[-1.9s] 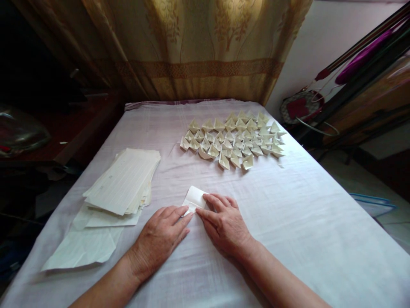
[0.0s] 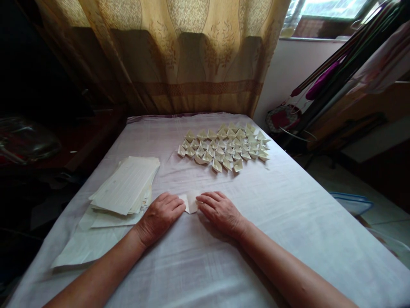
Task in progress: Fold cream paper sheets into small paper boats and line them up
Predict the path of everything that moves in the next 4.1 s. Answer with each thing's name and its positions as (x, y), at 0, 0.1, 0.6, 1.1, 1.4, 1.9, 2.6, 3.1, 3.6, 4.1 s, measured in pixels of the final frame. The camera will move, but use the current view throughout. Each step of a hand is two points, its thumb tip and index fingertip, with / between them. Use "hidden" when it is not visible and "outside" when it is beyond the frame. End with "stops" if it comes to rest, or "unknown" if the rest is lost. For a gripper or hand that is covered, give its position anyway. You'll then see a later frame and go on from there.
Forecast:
left hand: (180, 207)/(186, 208) (180, 211)/(187, 211) (182, 216)/(191, 211) (183, 217)/(192, 213) (181, 218)/(191, 212) (178, 217)/(190, 212) (178, 218)/(190, 212) stops
right hand: (200, 209)/(196, 207) (199, 211)/(195, 210) (198, 214)/(194, 211) (199, 210)/(197, 209) (198, 208)/(197, 210) (192, 202)/(193, 204) stops

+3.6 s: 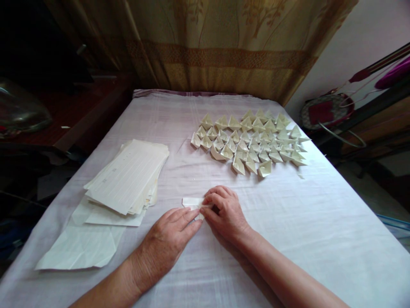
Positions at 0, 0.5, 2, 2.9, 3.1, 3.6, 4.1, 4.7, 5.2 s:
folded cream paper piece: (195, 205) (195, 205) (199, 207) (199, 210) (200, 211) (202, 209) (204, 212) (204, 212) (204, 208)
left hand: (188, 229)/(203, 221) (189, 229)/(202, 223) (188, 229)/(202, 222) (188, 217)/(196, 210) (194, 215)/(197, 208) (198, 217)/(199, 210) (199, 221)/(200, 218) (190, 219)/(200, 217) (189, 206)/(196, 206)
right hand: (202, 206)/(204, 206) (202, 208)/(204, 209) (207, 229)/(198, 222) (207, 223)/(201, 214) (205, 220)/(200, 209) (204, 215)/(202, 212) (209, 214)/(205, 212) (217, 219)/(210, 217) (200, 227)/(197, 230)

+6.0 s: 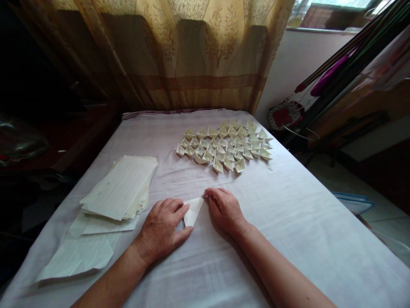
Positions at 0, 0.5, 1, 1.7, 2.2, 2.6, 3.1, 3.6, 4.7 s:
left hand: (188, 225)/(190, 208) (180, 219)/(191, 207) (183, 220)/(190, 207) (180, 218)/(191, 207) (184, 221)/(190, 207) (185, 220)/(189, 208) (183, 216)/(188, 208) (181, 216)/(179, 219) (186, 215)/(188, 215)
right hand: (210, 198)/(203, 197) (210, 204)/(204, 205) (209, 207)/(203, 208) (202, 212)/(198, 213) (202, 215)/(198, 213) (200, 208)/(198, 213) (197, 210)/(196, 213) stops

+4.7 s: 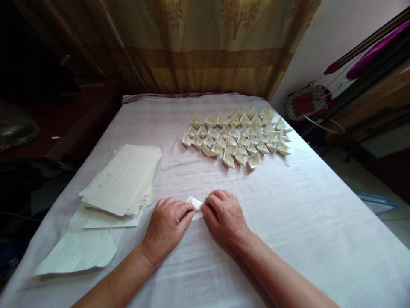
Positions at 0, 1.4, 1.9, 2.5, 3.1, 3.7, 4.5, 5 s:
folded cream paper piece: (195, 207) (191, 208) (192, 209) (197, 208) (206, 192) (197, 202) (197, 205) (198, 205)
left hand: (191, 212)/(194, 212) (183, 208)/(184, 210) (177, 212)/(179, 215) (193, 206)/(194, 200) (208, 192)/(200, 191) (188, 207)/(190, 209) (186, 208)/(183, 212) (185, 208)/(182, 212)
right hand: (203, 204)/(205, 209) (197, 205)/(202, 203) (209, 201)/(206, 203) (208, 201)/(207, 203) (206, 203)/(206, 192) (204, 204)/(202, 207) (210, 205)/(213, 211) (210, 205)/(213, 211)

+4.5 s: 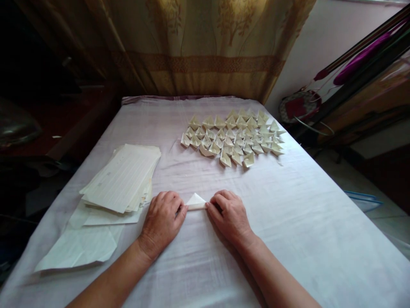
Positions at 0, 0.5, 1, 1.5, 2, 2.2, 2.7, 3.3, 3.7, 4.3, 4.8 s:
left hand: (185, 205)/(182, 209) (184, 205)/(181, 209) (184, 205)/(184, 204) (187, 206)/(186, 206) (182, 205)/(183, 207) (180, 205)/(183, 207) (186, 206)/(185, 202) (190, 207)/(191, 207) (192, 208)/(189, 197) (190, 205)/(192, 205) (190, 208)/(193, 205)
right hand: (208, 202)/(210, 208) (208, 202)/(211, 208) (208, 202)/(208, 203) (197, 203)/(202, 204) (211, 203)/(211, 204) (212, 203)/(211, 204) (211, 203)/(211, 205) (210, 206)/(206, 202) (218, 206)/(209, 204) (209, 207)/(200, 200) (207, 206)/(201, 205)

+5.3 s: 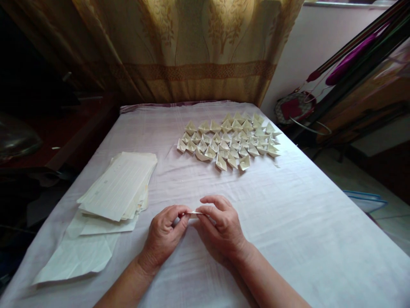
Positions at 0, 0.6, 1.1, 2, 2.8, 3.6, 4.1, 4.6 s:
folded cream paper piece: (193, 214) (200, 221) (198, 222) (193, 217) (190, 216) (191, 210) (190, 206) (195, 207)
left hand: (186, 215)/(191, 214) (187, 215)/(190, 213) (189, 214)/(189, 219) (182, 209)/(179, 207) (184, 219)/(188, 219) (178, 213)/(179, 200) (178, 208)/(184, 196) (181, 210)/(196, 203)
right hand: (201, 212)/(196, 214) (202, 213)/(197, 213) (201, 216)/(195, 215) (198, 213)/(195, 202) (203, 209)/(201, 211) (204, 208)/(199, 206) (205, 205)/(202, 203) (205, 205)/(205, 206)

